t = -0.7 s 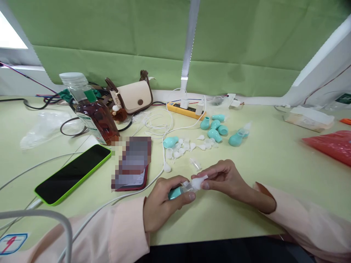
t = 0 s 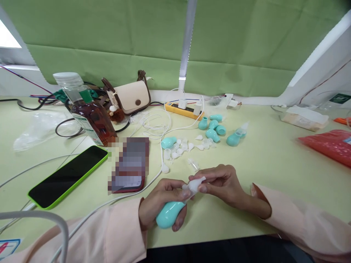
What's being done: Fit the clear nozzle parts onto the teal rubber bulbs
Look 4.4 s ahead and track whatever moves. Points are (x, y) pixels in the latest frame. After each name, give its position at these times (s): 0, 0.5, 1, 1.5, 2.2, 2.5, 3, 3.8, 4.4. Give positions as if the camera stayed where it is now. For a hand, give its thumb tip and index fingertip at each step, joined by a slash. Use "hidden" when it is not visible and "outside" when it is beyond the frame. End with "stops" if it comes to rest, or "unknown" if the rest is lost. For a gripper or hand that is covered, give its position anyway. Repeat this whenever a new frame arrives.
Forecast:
teal rubber bulb with clear collar: (169, 214) (168, 219) (167, 211) (172, 202) (231, 143) (228, 144) stops
white translucent nozzle tip: (196, 185) (195, 189) (193, 190) (195, 192) (241, 131) stops
clear plastic connector tube: (193, 164) (193, 164) (193, 164) (193, 164) (193, 164) (193, 164) (193, 164) (188, 167) (183, 186)
left hand: (190, 192)/(193, 202) (188, 194)/(193, 206) (193, 199)/(190, 202) (194, 205)/(191, 204) (184, 189)/(188, 189) (184, 189)/(187, 190) (184, 187)/(186, 191) (185, 185)/(187, 190) (188, 186)/(186, 174)
right hand: (200, 192)/(194, 180) (198, 196)/(190, 184) (199, 198)/(190, 186) (199, 199)/(189, 189) (242, 128)/(244, 131) (244, 125)/(247, 122) (201, 162)/(198, 161) (195, 172)/(188, 164) (190, 193)/(182, 182)

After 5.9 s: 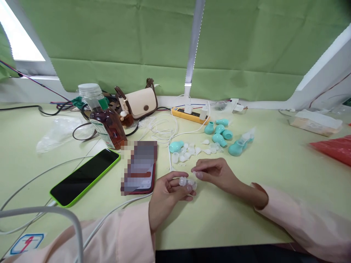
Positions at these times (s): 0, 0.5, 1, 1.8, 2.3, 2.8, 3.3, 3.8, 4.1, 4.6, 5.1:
clear plastic connector tube: (188, 183) (187, 182) (187, 183) (189, 186) (186, 183) (184, 186) (189, 184) (189, 191) (189, 194) (189, 188) (195, 188)
teal rubber bulb: (176, 147) (176, 147) (176, 147) (176, 147) (175, 146) (187, 135) (200, 175) (207, 177) (208, 181) (210, 195) (216, 188)
small clear valve insert: (194, 173) (191, 181) hidden hidden hidden hidden hidden hidden hidden hidden hidden
left hand: (195, 186)/(189, 176) (195, 189)/(190, 176) (196, 188)/(192, 174) (196, 189)/(192, 183) (192, 178)/(183, 169) (196, 190)/(182, 173) (196, 190)/(187, 175) (189, 195)/(189, 183) (192, 201)/(188, 188) (181, 173)/(184, 186) (192, 188)/(190, 196)
right hand: (196, 174)/(191, 173) (196, 185)/(192, 181) (195, 189)/(195, 182) (193, 184)/(191, 188) (177, 147)/(172, 138) (189, 138)/(181, 127) (205, 168)/(196, 166) (203, 181)/(206, 171) (204, 192)/(201, 178) (199, 205)/(208, 190) (205, 197)/(210, 183)

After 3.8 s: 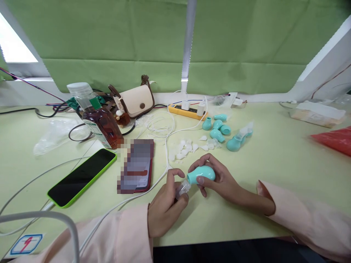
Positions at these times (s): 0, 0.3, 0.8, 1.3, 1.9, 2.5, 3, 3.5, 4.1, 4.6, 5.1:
clear plastic connector tube: (183, 189) (183, 193) (183, 186) (188, 186) (190, 195) (188, 192) (188, 191) (183, 166) (178, 162) (190, 171) (188, 173)
teal rubber bulb: (202, 175) (203, 179) (205, 192) (210, 185) (212, 197) (210, 190) (204, 197) (198, 179) (178, 181) stops
left hand: (185, 193)/(184, 181) (188, 199)/(183, 186) (176, 171)/(179, 184) (187, 186)/(185, 194) (190, 190)/(181, 205) (193, 200)/(183, 200) (193, 192)/(180, 200) (188, 164)/(185, 165) (180, 163)/(185, 159) (191, 176)/(189, 166) (191, 177)/(188, 171)
right hand: (198, 178)/(201, 169) (198, 190)/(196, 175) (194, 203)/(202, 188) (200, 194)/(205, 180) (203, 205)/(199, 195) (199, 203)/(195, 184) (195, 178)/(200, 190) (201, 164)/(194, 165) (193, 154)/(185, 146) (188, 154)/(184, 150) (189, 153)/(185, 151)

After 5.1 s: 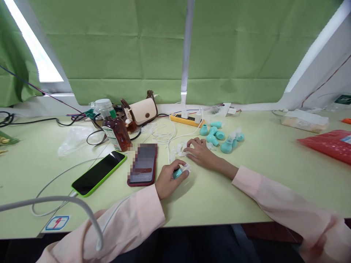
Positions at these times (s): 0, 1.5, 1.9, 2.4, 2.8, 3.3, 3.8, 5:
clear plastic connector tube: (186, 169) (186, 179) (188, 179) (187, 181) (188, 183) (225, 144) (234, 147) hidden
teal rubber bulb: (177, 173) (176, 183) (178, 184) (177, 185) (177, 189) (218, 152) (228, 155) (225, 154)
white translucent nozzle tip: (184, 153) (193, 175) (196, 174) (195, 175) (196, 177) (228, 138) (237, 142) hidden
left hand: (188, 172)/(186, 168) (190, 183)/(191, 180) (191, 183)/(193, 176) (190, 186)/(195, 179) (193, 185)/(191, 197) (180, 170)/(185, 169) (180, 169)/(184, 171) (181, 173)/(186, 174)
right hand: (187, 154)/(184, 152) (199, 181)/(197, 173) (199, 180)/(194, 171) (197, 183)/(194, 175) (197, 189)/(191, 177) (228, 140)/(226, 136) (237, 144)/(237, 145) (224, 136)/(219, 130)

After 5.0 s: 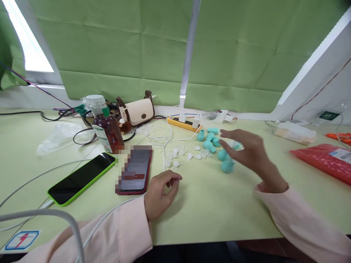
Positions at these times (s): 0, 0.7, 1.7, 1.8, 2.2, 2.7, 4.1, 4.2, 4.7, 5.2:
small clear valve insert: hidden (189, 159) (177, 170) (177, 171) (177, 173) (176, 171) (173, 169) (175, 172) (181, 178) (182, 179)
clear plastic connector tube: hidden hidden hidden hidden hidden hidden (185, 159) (187, 169) (185, 178) (187, 181)
left hand: (177, 182)/(183, 183) (178, 184)/(183, 184) (178, 172)/(182, 176) (178, 172)/(182, 177) (179, 172)/(181, 178) (178, 171)/(180, 175) (174, 171)/(175, 167) (177, 173)/(177, 169) (183, 182)/(185, 178) (180, 183)/(184, 174)
right hand: (223, 144)/(219, 137) (192, 162)/(187, 159) (180, 173)/(177, 171) (180, 174)/(177, 172) (178, 157)/(173, 149) (178, 159)/(175, 154) (185, 161)/(179, 155) (190, 168)/(182, 163) (188, 177)/(181, 173) (188, 180)/(180, 174)

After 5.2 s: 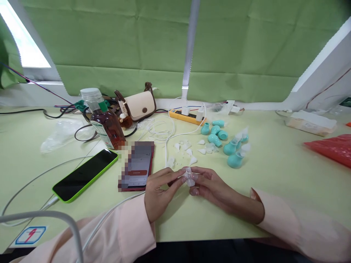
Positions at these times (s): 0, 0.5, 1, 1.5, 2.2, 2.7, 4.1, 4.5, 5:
clear plastic connector tube: (190, 178) (192, 178) (194, 178) (193, 180) (191, 187) (191, 188) (181, 174) (178, 170) (180, 176)
teal rubber bulb: (214, 140) (214, 140) (214, 140) (214, 140) (214, 140) (214, 140) hidden (199, 169) (198, 180)
left hand: (184, 180)/(187, 170) (184, 183)/(188, 175) (188, 191)/(195, 175) (187, 177)/(185, 169) (193, 197)/(190, 178) (194, 196)/(195, 191) (186, 174)/(187, 166) (178, 167)/(170, 169) (181, 167)/(176, 175)
right hand: (192, 176)/(183, 171) (193, 175)/(188, 180) (194, 174)/(191, 181) (192, 176)/(190, 182) (193, 185)/(190, 192) (193, 185)/(200, 188) (211, 136)/(208, 125) (201, 176)/(206, 162) (197, 190)/(195, 176)

